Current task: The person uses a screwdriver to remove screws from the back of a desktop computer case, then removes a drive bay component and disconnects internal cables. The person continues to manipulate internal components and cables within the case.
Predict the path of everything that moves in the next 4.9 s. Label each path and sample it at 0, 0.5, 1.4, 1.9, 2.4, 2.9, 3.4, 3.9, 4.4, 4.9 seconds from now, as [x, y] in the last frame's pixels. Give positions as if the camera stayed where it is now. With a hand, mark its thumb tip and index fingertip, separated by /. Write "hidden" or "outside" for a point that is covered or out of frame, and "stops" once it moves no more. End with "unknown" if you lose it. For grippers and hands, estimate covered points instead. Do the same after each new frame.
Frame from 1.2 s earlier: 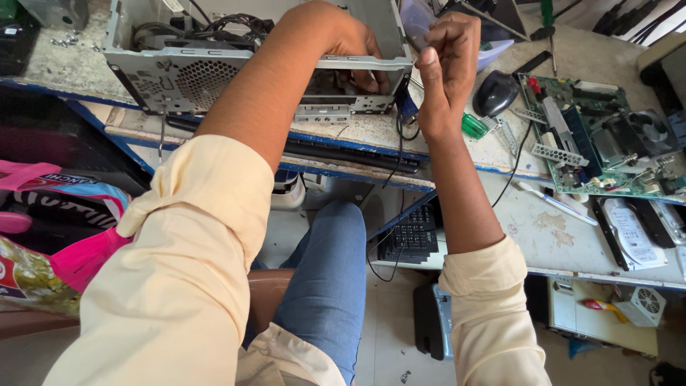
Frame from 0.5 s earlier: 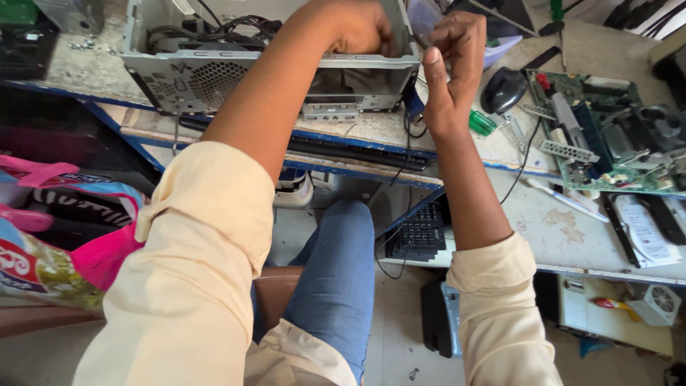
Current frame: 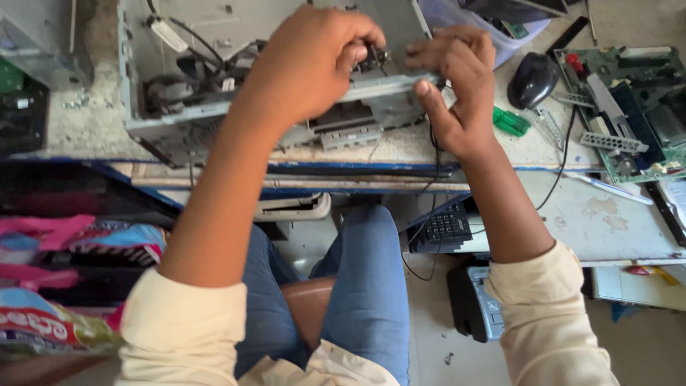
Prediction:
small black wired switch component: [371, 57] [360, 28] [373, 45] [369, 44] [359, 45] [367, 45] [365, 31] [366, 36] [362, 37] [366, 45]
large green-handled screwdriver: [499, 117] [499, 117] [499, 117] [499, 117] [499, 117] [499, 117] [499, 117] [482, 114] [537, 68] [555, 18]
left hand: [367, 48]/[376, 40] [344, 29]/[359, 8] [371, 51]/[377, 5] [370, 47]/[375, 16] [363, 49]/[365, 23] [375, 56]/[376, 5] [372, 52]/[378, 5] [372, 57]/[380, 13] [369, 59]/[375, 15] [368, 61]/[382, 25]
right hand: [413, 86]/[414, 62] [378, 53]/[379, 26] [389, 53]/[392, 43] [390, 50]/[393, 43] [385, 56]/[389, 44] [385, 56]/[391, 47] [465, 20]/[472, 5] [461, 91]/[460, 74] outside outside

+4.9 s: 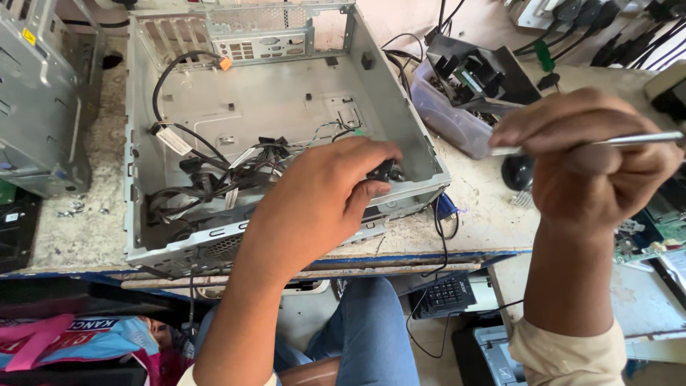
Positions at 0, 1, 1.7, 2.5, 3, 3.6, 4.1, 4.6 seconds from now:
small black wired switch component: [383, 170] [393, 178] [395, 184] stops
large green-handled screwdriver: [573, 147] [564, 133] [562, 135] [580, 173] [589, 172] [606, 133] [626, 101] [628, 101]
left hand: [384, 185]/[399, 153] [389, 195]/[398, 163] [385, 198]/[403, 163] [381, 205]/[410, 166] [387, 201]/[408, 164] [388, 198]/[409, 155] [400, 201]/[408, 171] [399, 202]/[404, 176]
right hand: [595, 154]/[543, 134] [436, 178]/[463, 147] [426, 180]/[454, 161] [424, 196]/[458, 179] [425, 195]/[462, 165] [450, 171]/[476, 155] [460, 157]/[477, 140] [455, 159]/[473, 145]

